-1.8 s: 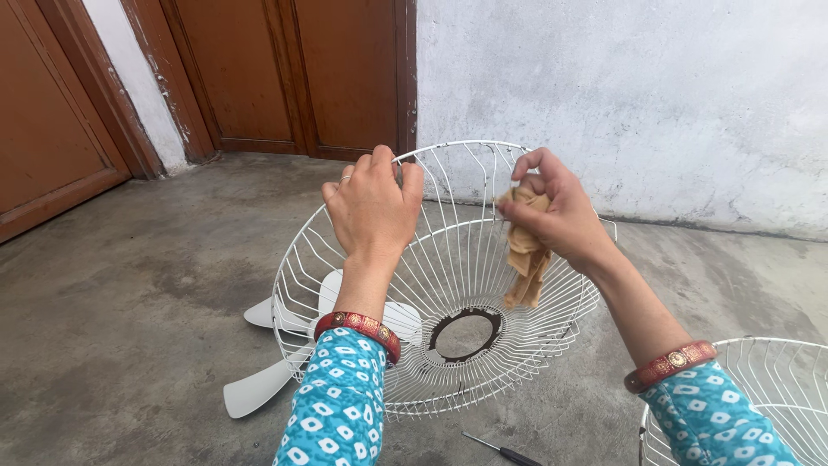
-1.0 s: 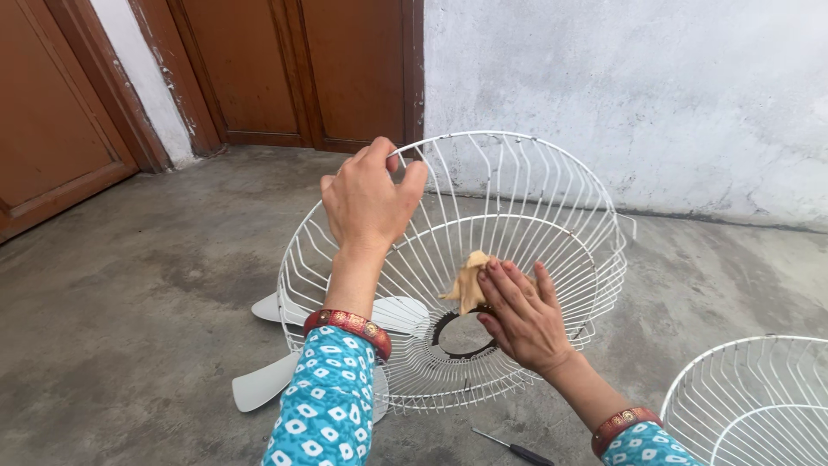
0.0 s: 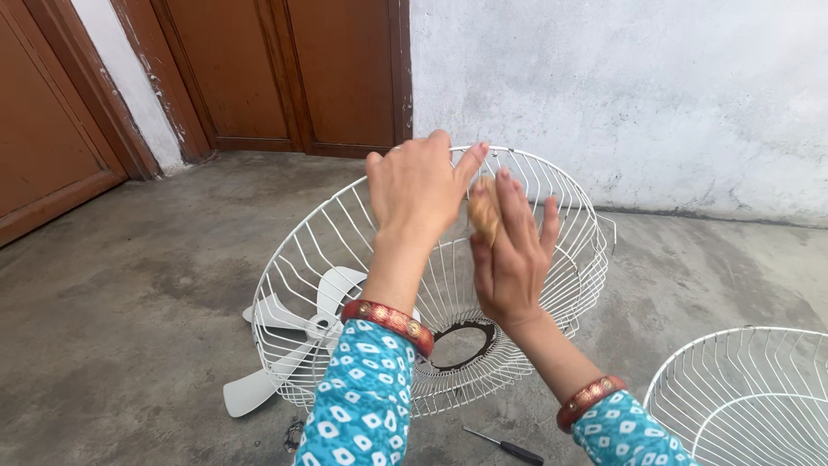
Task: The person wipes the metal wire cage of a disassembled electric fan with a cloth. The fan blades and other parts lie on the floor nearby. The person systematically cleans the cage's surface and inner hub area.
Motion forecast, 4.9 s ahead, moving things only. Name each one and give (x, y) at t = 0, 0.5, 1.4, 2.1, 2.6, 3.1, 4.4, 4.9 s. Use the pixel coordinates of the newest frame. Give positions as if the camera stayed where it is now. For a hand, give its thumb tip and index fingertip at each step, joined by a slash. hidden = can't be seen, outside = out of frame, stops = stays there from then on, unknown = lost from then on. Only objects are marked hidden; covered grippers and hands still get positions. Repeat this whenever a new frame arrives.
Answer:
white wire fan cage with rusty hub ring: (437, 287) (460, 297) (428, 279) (435, 332) (440, 350) (463, 357) (449, 388) (449, 388)
tan cleaning cloth: (484, 210) (520, 171) (416, 245) (426, 333) (422, 363) (450, 378) (433, 381) (465, 317)
white five-blade fan propeller: (320, 329) (320, 329) (320, 329) (320, 329) (320, 329) (320, 329) (315, 277) (305, 288)
left hand: (488, 147)/(446, 168) (451, 156)/(421, 202) (327, 221)/(333, 246) (306, 355)/(317, 378) (309, 356)/(311, 386) (315, 368)/(338, 389) (329, 315)/(318, 323) (401, 354)/(383, 335)
right hand: (481, 229)/(478, 192) (524, 138)/(517, 128) (428, 255)/(421, 232) (434, 337)/(443, 341) (426, 370)/(434, 373) (454, 383)/(456, 380) (436, 383)/(444, 388) (449, 336)/(462, 333)

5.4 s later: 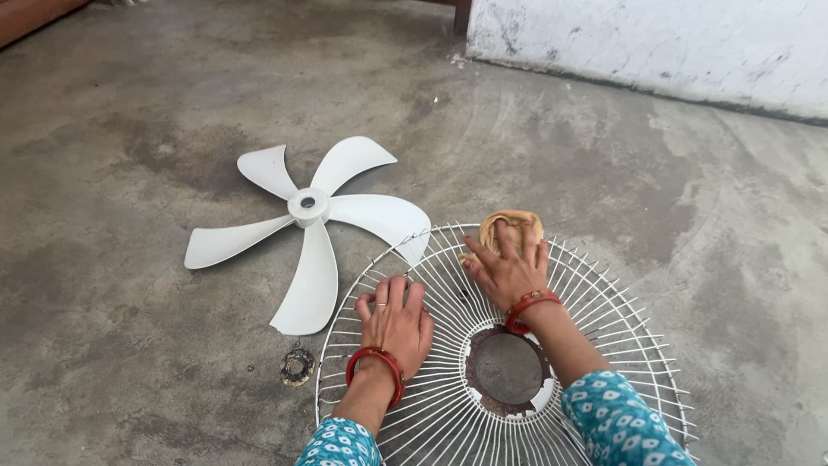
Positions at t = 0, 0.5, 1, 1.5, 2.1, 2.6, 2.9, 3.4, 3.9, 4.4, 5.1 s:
tan cleaning cloth: (510, 233) (499, 299) (518, 254) (526, 308) (533, 274) (558, 296) (562, 259) (624, 341) (620, 345) (616, 381) (647, 373)
left hand: (422, 311)/(418, 292) (419, 298)/(408, 282) (454, 305)/(452, 271) (476, 318)/(464, 275) (481, 327)/(469, 279) (528, 327)/(514, 279) (588, 331)/(576, 288) (581, 382)/(609, 361) (601, 383)/(624, 355) (570, 434)/(587, 411) (616, 397)/(621, 361)
right hand: (468, 264)/(473, 240) (475, 337)/(479, 300) (486, 279)/(492, 253) (502, 341)/(539, 300) (512, 342)/(525, 303) (555, 342)/(542, 301) (621, 362)/(648, 338) (704, 393)/(682, 357) (652, 381)/(652, 345) (640, 386)/(637, 366) (666, 411)/(659, 373)

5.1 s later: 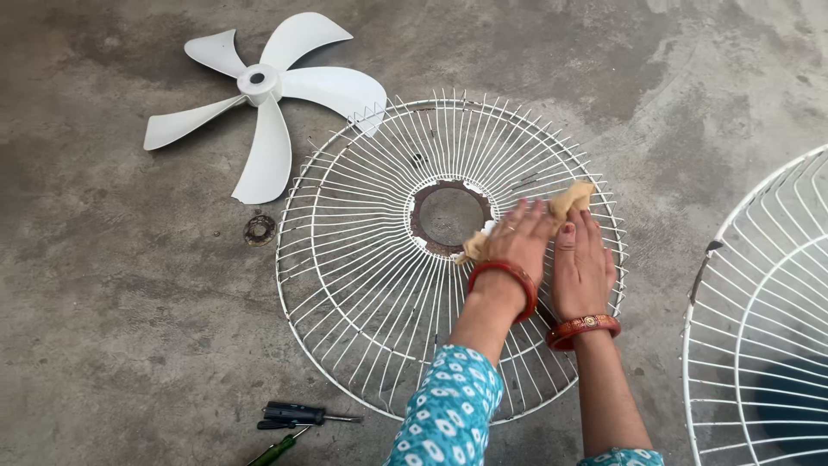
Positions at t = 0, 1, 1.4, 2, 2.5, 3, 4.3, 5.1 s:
tan cleaning cloth: (564, 207) (537, 298) (532, 308) (445, 266) (441, 250) (406, 203) (339, 168) (319, 190)
left hand: (539, 232)/(546, 205) (540, 249)/(522, 206) (521, 336)/(534, 313) (446, 263)/(436, 216) (378, 234)/(353, 199) (357, 236)/(331, 206) (338, 209)/(305, 199) (350, 215)/(314, 194)
right hand: (570, 228)/(576, 208) (548, 236)/(563, 214) (554, 238)/(577, 215) (445, 280)/(440, 240) (410, 270)/(422, 250) (389, 231)/(406, 191) (333, 163)/(351, 158) (352, 207)/(323, 177)

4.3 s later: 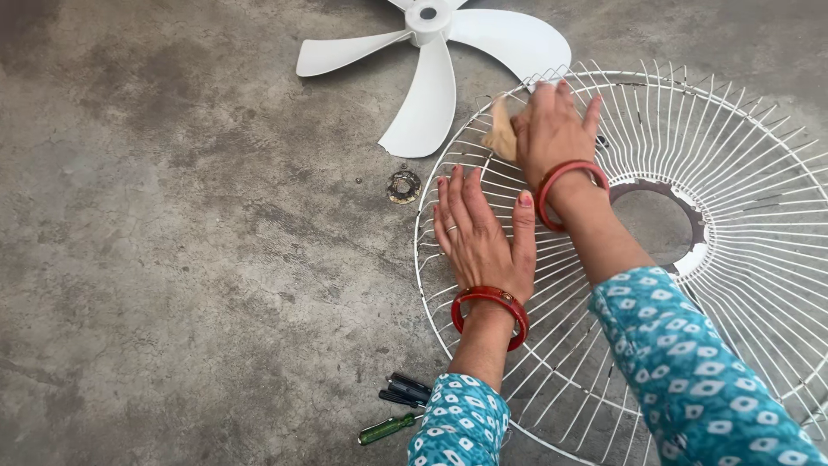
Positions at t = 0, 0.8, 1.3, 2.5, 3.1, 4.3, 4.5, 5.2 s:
tan cleaning cloth: (505, 132) (486, 157) (544, 144) (579, 138) (617, 156) (626, 156) (621, 173) (640, 167)
left hand: (527, 195)/(474, 167) (535, 203)/(486, 164) (538, 209)/(477, 162) (567, 189)/(536, 162) (592, 114)/(592, 84) (581, 111)/(608, 99) (582, 126)/(604, 120) (595, 161)/(619, 151)
right hand: (502, 125)/(521, 122) (522, 187)/(494, 143) (571, 137)/(564, 126) (616, 119)/(610, 128) (623, 111)/(664, 104) (684, 157)/(689, 131) (648, 186)/(650, 161) (697, 129)/(723, 124)

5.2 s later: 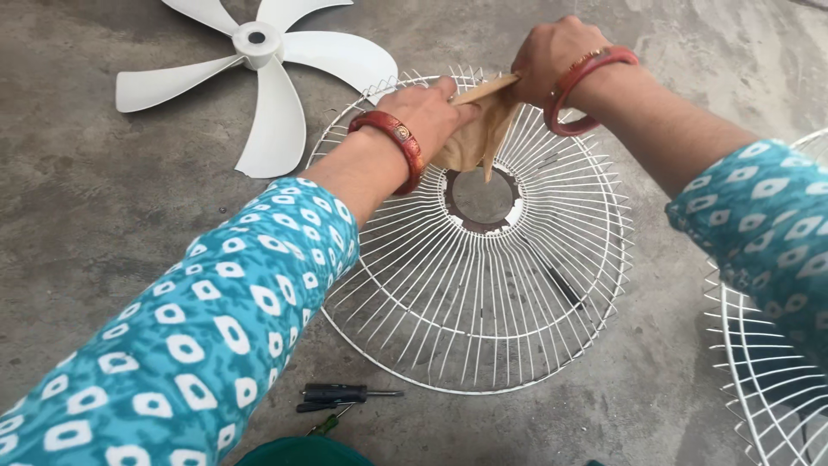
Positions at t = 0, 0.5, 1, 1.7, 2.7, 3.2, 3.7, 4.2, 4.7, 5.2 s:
tan cleaning cloth: (476, 126) (439, 74) (453, 73) (417, 65) (421, 90) (425, 118) stops
left hand: (439, 126)/(456, 115) (451, 28)/(427, 31) (456, 71)/(450, 63) (403, 112)/(381, 77) (366, 116)/(334, 86) (347, 115)/(346, 100) (340, 108)/(344, 93) (344, 110)/(349, 108) (341, 115)/(349, 101) (335, 109)/(331, 102)
right hand: (508, 88)/(525, 81) (454, 119)/(442, 100) (507, 63)/(435, 97) (406, 109)/(396, 70) (422, 113)/(420, 84) (374, 175)/(396, 115) (372, 174)/(395, 118) (370, 173)/(394, 116) stops

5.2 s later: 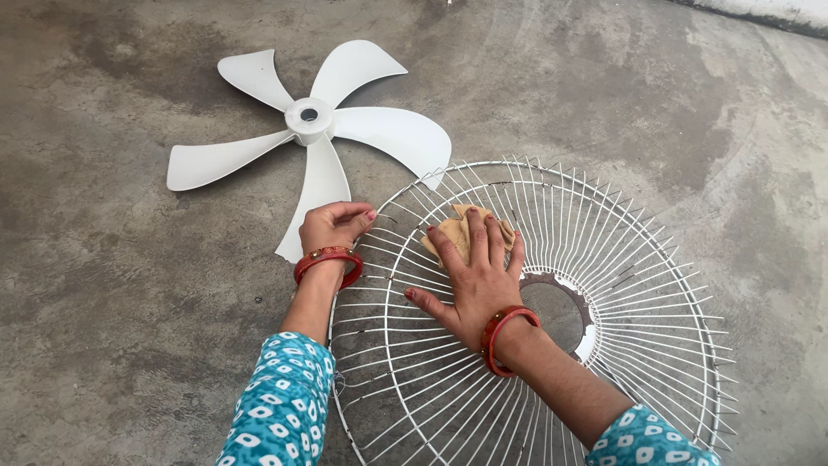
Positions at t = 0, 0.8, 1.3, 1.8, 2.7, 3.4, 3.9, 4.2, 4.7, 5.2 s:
tan cleaning cloth: (466, 233) (463, 233) (462, 234) (462, 234) (459, 233) (458, 230) (478, 216) (473, 221) (465, 220) (466, 224)
left hand: (378, 216)/(374, 207) (393, 220)/(394, 214) (402, 218)/(399, 218) (401, 223)/(400, 220) (365, 219)/(381, 209) (388, 206)/(383, 202) (489, 251)/(462, 209) (400, 210)/(404, 188) (401, 205)/(428, 198) (379, 197)/(381, 188)
right hand: (407, 292)/(431, 231) (404, 292)/(428, 231) (405, 294)/(429, 233) (405, 292)/(429, 232) (401, 289)/(425, 231) (402, 287)/(426, 229) (473, 243)/(468, 205) (471, 241)/(463, 213) (467, 242)/(454, 213) (466, 248)/(455, 224)

